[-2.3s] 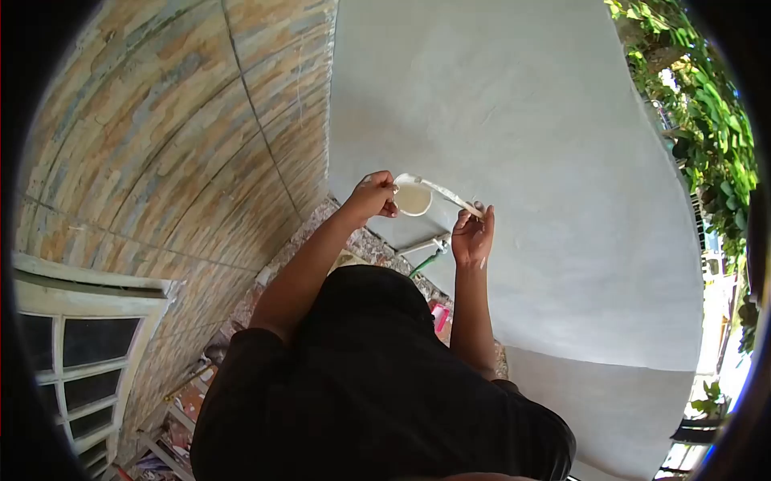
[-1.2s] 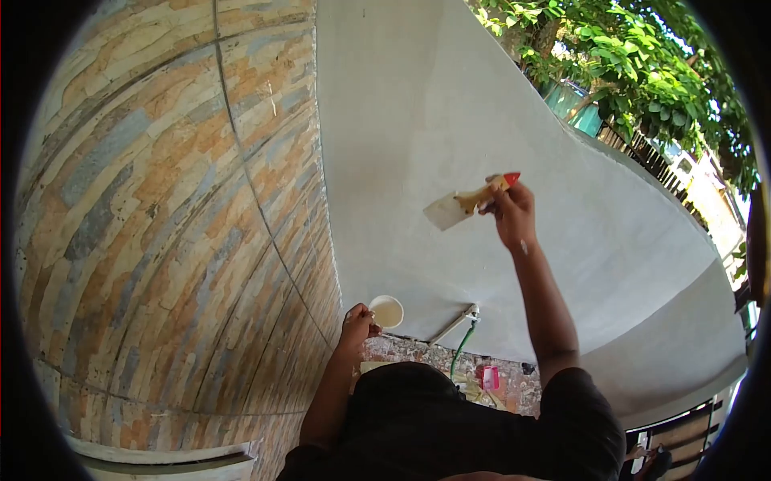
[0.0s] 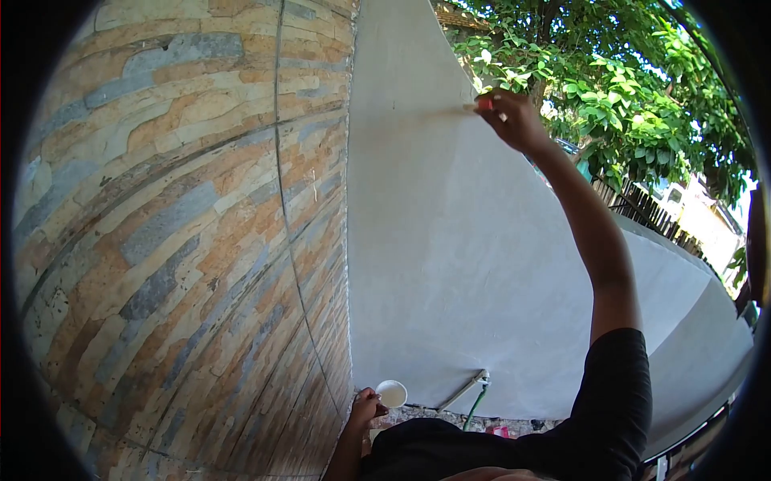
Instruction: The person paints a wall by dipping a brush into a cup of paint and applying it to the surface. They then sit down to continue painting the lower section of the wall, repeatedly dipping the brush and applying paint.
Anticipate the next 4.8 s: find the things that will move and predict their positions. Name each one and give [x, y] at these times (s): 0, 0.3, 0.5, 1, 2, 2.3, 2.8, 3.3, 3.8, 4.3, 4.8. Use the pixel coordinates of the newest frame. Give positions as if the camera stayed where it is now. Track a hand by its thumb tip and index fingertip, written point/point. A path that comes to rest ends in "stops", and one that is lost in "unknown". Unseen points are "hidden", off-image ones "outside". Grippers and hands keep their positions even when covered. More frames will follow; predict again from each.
white paint cup: [390, 394] [389, 393] [388, 394] [386, 393] [383, 395] [380, 397] [374, 403] [368, 408] [357, 417] [356, 412] [356, 429]
wooden paintbrush with red tip: [478, 106] [483, 123] [485, 74] [486, 55] [466, 171] [485, 128] [459, 214] [485, 138] [445, 252] [480, 174] [434, 264]
left hand: [379, 395]/[379, 396] [377, 393]/[376, 395] [377, 394]/[374, 396] [375, 394]/[375, 396] [372, 399]/[372, 399] [371, 402]/[369, 402] [365, 408]/[362, 409] [359, 413]/[355, 412] [349, 422]/[346, 421] [347, 417]/[344, 415] [347, 433]/[344, 431]
right hand: [479, 108]/[481, 104] [486, 110]/[488, 108] [490, 55]/[492, 54] [489, 32]/[493, 33] [471, 186]/[471, 182] [488, 117]/[489, 118] [461, 238]/[458, 235] [489, 133]/[490, 135] [438, 277]/[439, 272] [484, 171]/[484, 169] [434, 287]/[429, 282]

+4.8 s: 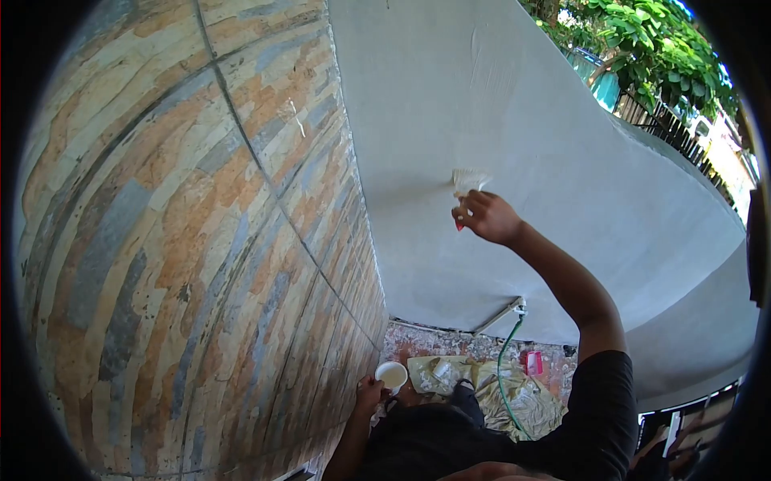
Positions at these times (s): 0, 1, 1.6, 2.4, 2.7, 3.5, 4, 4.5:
wooden paintbrush with red tip: [465, 192] [474, 143] [468, 188] [455, 235] [455, 239] [454, 223] [460, 259] [463, 224]
right hand: [466, 220]/[461, 215] [468, 181]/[466, 170] [473, 179]/[473, 181] [454, 255]/[448, 249] [458, 236]/[459, 236] [453, 249]/[448, 243] [478, 268]/[475, 263] [461, 244]/[455, 244]

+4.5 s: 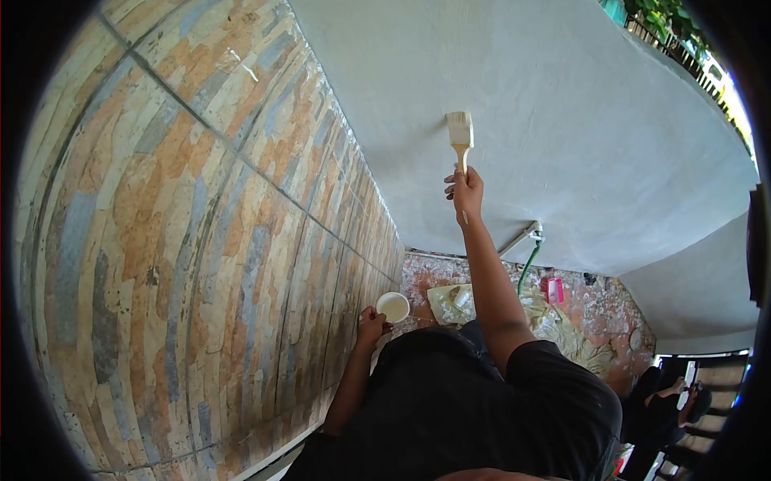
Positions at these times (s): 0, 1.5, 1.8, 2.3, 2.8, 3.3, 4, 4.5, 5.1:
white paint cup: [393, 308] [389, 314] [390, 320] [391, 318] [389, 313] [394, 328] [432, 285] [441, 281] [437, 293]
wooden paintbrush with red tip: [461, 144] [468, 115] [454, 162] [452, 186] [458, 115] [458, 189] [454, 218] [453, 226] [447, 224]
left hand: [384, 315]/[378, 314] [381, 323]/[376, 322] [382, 329]/[377, 329] [382, 326]/[378, 325] [381, 322]/[377, 322] [386, 337]/[382, 336] [426, 290]/[423, 291] [436, 285]/[434, 287] [432, 293]/[429, 295]
right hand: [462, 167]/[456, 167] [463, 136]/[455, 149] [452, 175]/[448, 184] [448, 186]/[446, 195] [458, 134]/[451, 149] [454, 199]/[451, 208] [451, 227]/[449, 234] [457, 236]/[455, 235] [464, 202]/[466, 196]

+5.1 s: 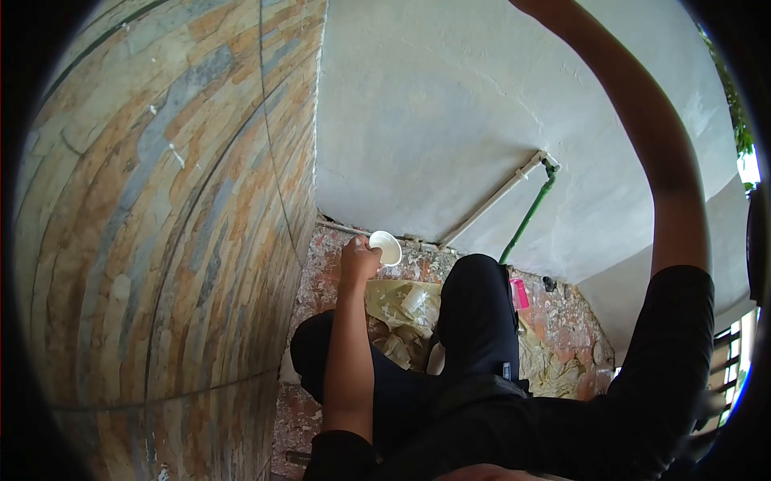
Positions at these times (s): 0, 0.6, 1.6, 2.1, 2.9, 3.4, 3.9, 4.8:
wooden paintbrush with red tip: [424, 113] [415, 108] [452, 65] [419, 118] [475, 21] [406, 148] [449, 86] [412, 152]
right hand: outside [422, 134]/[419, 134] [453, 93]/[452, 91] [420, 146]/[418, 146] [494, 46]/[495, 41] [415, 168]/[415, 164] [468, 92]/[467, 86] [423, 156]/[421, 151]

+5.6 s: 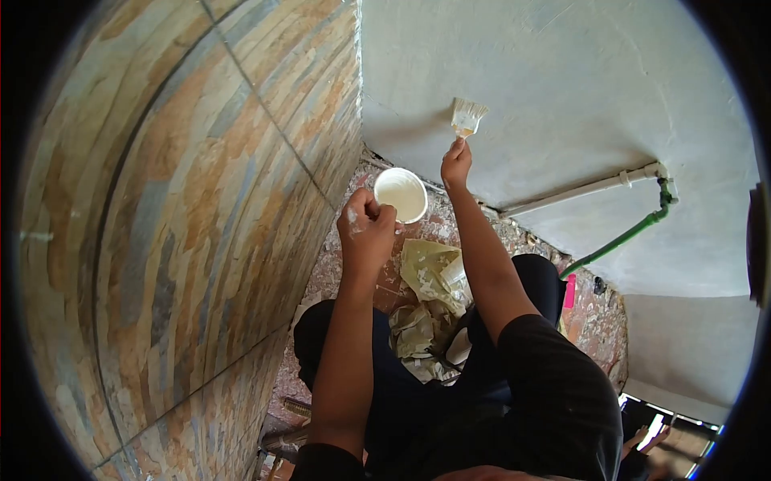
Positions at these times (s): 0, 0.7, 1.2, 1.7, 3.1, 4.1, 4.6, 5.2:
white paint cup: [400, 195] [380, 179] [376, 185] [385, 191] [375, 182] [402, 187] [432, 219] [437, 223]
wooden paintbrush with red tip: [465, 126] [453, 122] outside [558, 36] outside [450, 163] [459, 230] [445, 219]
left hand: [388, 208]/[379, 219] [368, 191]/[361, 200] [365, 196]/[357, 203] [374, 201]/[366, 209] [365, 192]/[356, 203] [384, 196]/[378, 200] [413, 214]/[402, 220] [423, 217]/[413, 221]
right hand: [459, 138]/[450, 144] [459, 114]/[465, 115] outside [544, 54]/[529, 72] outside/[509, 14] [462, 176]/[458, 176] [482, 238]/[477, 225] [461, 229]/[467, 229]

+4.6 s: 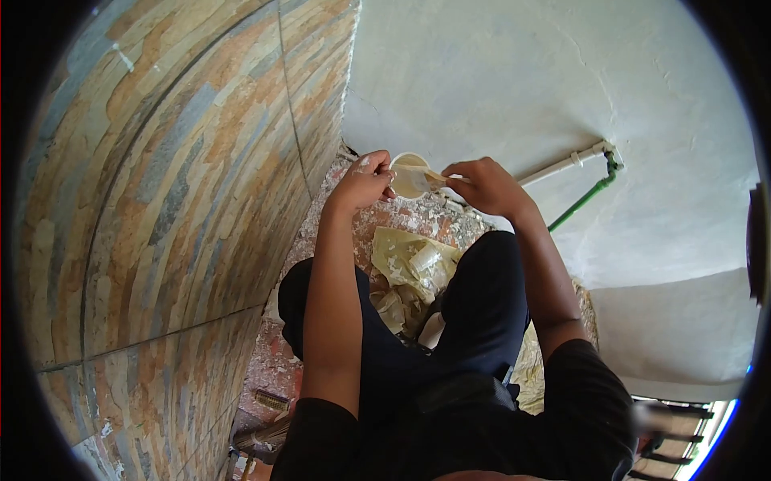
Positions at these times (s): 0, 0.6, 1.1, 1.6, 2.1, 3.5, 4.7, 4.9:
white paint cup: [408, 176] [412, 181] [384, 160] [363, 140] [367, 139] [350, 134] stops
wooden paintbrush with red tip: [431, 179] [418, 178] [444, 171] [418, 89] [409, 83] [405, 97] [413, 55] [430, 64]
left hand: [392, 172]/[383, 175] [400, 176]/[392, 179] [367, 161]/[365, 167] [350, 146]/[346, 153] [355, 146]/[353, 151] [339, 141]/[338, 148] [342, 140]/[340, 148] [346, 141]/[344, 147]
right hand: [451, 184]/[446, 176] [432, 187]/[437, 188] [463, 188]/[454, 184] [419, 106]/[418, 104] [408, 101]/[410, 99] [394, 116]/[399, 116] [411, 68]/[399, 75] [423, 80]/[415, 88]

